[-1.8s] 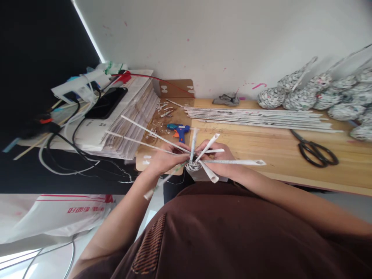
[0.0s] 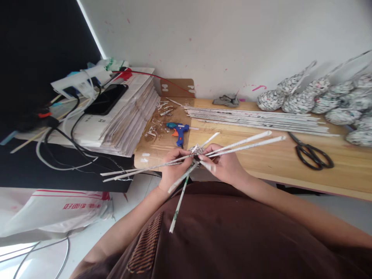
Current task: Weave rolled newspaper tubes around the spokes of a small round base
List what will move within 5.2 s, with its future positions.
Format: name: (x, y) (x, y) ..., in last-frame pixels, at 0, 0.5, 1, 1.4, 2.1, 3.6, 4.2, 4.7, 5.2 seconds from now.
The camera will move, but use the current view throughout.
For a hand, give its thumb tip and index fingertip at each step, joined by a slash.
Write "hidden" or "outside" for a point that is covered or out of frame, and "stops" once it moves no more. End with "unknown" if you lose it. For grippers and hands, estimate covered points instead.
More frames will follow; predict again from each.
woven newspaper piece with spokes: (196, 155) (197, 157) (196, 155) (197, 154) (196, 156) (194, 154) (191, 154) (174, 146) (162, 157)
left hand: (192, 155)/(191, 156) (197, 156)/(193, 159) (198, 154)/(192, 158) (198, 151)/(192, 152) (194, 150)/(187, 151) (194, 151)/(188, 156) (190, 152)/(186, 153) (167, 143)/(161, 143) (154, 154)/(149, 155)
right hand: (200, 158)/(204, 160) (195, 152)/(203, 156) (197, 160)/(203, 158) (199, 159)/(200, 155) (199, 163)/(199, 151) (196, 164)/(195, 163) (204, 155)/(200, 152) (198, 153)/(196, 156) (175, 134)/(188, 143)

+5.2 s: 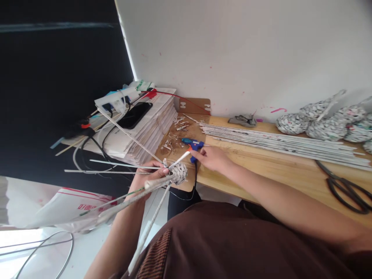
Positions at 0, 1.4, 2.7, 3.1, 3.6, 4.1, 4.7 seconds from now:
woven newspaper piece with spokes: (176, 173) (186, 177) (190, 178) (191, 179) (192, 181) (192, 184) (184, 182)
blue hot glue gun: (195, 146) (242, 173) (228, 176) (229, 176) (229, 183) (238, 171) (217, 154)
left hand: (170, 169)/(164, 170) (182, 171)/(179, 170) (187, 174)/(186, 172) (188, 174)/(186, 172) (191, 176)/(187, 174) (192, 180)/(186, 177) (182, 179)/(177, 176)
right hand: (190, 151)/(201, 160) (234, 187)/(225, 185) (226, 190)/(224, 193) (228, 191)/(232, 202) (229, 191)/(235, 194) (233, 183)/(231, 184) (219, 153)/(216, 163)

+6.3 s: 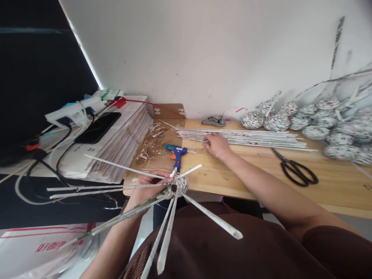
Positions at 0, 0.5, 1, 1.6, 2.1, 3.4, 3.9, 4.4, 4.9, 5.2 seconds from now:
woven newspaper piece with spokes: (178, 184) (180, 184) (175, 184) (174, 189) (174, 193) (175, 198) (176, 198) (177, 199) stops
rolled newspaper tube: (256, 145) (256, 153) (246, 153) (243, 157) (240, 161) (226, 162) (228, 165) (227, 164) (239, 169) (246, 164)
left hand: (176, 179)/(171, 177) (178, 182)/(173, 177) (174, 178)/(172, 176) (173, 184)/(170, 181) (173, 186)/(171, 183) (175, 190)/(176, 188) (177, 190)/(177, 187) stops
right hand: (204, 143)/(204, 142) (203, 144)/(202, 145) (194, 151)/(189, 153) (191, 163)/(187, 166) (189, 171)/(187, 176) (191, 180)/(189, 187) (186, 182)/(187, 184) (189, 184)/(188, 188) stops

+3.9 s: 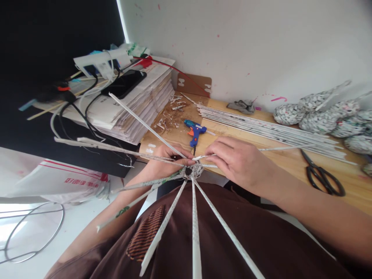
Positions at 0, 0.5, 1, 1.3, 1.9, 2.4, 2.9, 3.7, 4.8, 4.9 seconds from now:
woven newspaper piece with spokes: (192, 170) (193, 171) (193, 172) (193, 172) (198, 170) (198, 166) (206, 161) (221, 164) (227, 166) (227, 166)
rolled newspaper tube: (259, 150) (258, 150) (272, 158) (285, 153) (268, 158) (272, 157) (280, 158) (291, 147) (269, 124) (269, 124)
left hand: (194, 163)/(194, 161) (197, 164)/(198, 161) (196, 163)/(195, 162) (196, 164)/(196, 163) (201, 162)/(203, 161) (199, 155)/(199, 157) (202, 150)/(202, 151) (220, 155)/(218, 152) (226, 160)/(222, 158) (226, 160)/(223, 157)
right hand: (209, 157)/(208, 159) (210, 160)/(207, 163) (209, 159)/(209, 162) (208, 159)/(207, 163) (204, 159)/(205, 161) (207, 157)/(211, 161) (230, 160)/(223, 156) (231, 166)/(228, 161) (235, 147)/(233, 153) (238, 147)/(236, 151)

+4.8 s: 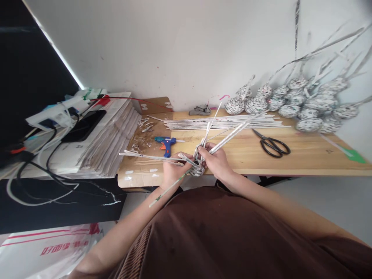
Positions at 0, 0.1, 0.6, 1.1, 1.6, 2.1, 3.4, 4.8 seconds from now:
rolled newspaper tube: (213, 120) (213, 120) (231, 76) (214, 115) (226, 122) (256, 125) (243, 138) (242, 135)
left hand: (194, 159)/(192, 159) (195, 159)/(193, 158) (194, 159)/(194, 160) (192, 160)/(194, 161) (196, 163)/(197, 161) (196, 160)/(196, 161) (199, 162)/(198, 161) (191, 168)/(191, 161)
right hand: (197, 146)/(199, 152) (198, 145)/(200, 149) (206, 134)/(209, 137) (207, 168)/(196, 164) (204, 165)/(198, 162) (207, 165)/(203, 162) (201, 154)/(202, 157) (201, 158)/(198, 161)

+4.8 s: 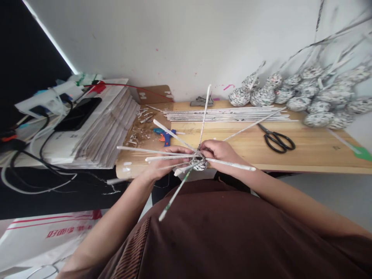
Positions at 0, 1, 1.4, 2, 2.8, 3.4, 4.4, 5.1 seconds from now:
rolled newspaper tube: (247, 128) (248, 127) (249, 127) (247, 126) (244, 127) (242, 126) (239, 127) (238, 130)
left hand: (190, 161)/(191, 154) (199, 151)/(197, 152) (198, 154)/(197, 154) (196, 153)/(195, 152) (197, 154)/(192, 154) (197, 153)/(197, 153) (201, 154)/(197, 154) (202, 156)/(198, 154)
right hand: (202, 151)/(198, 154) (208, 156)/(203, 155) (210, 155)/(203, 153) (203, 151)/(199, 151) (201, 155)/(202, 153) (201, 149)/(203, 148) (198, 148)/(199, 149) (203, 152)/(204, 148)

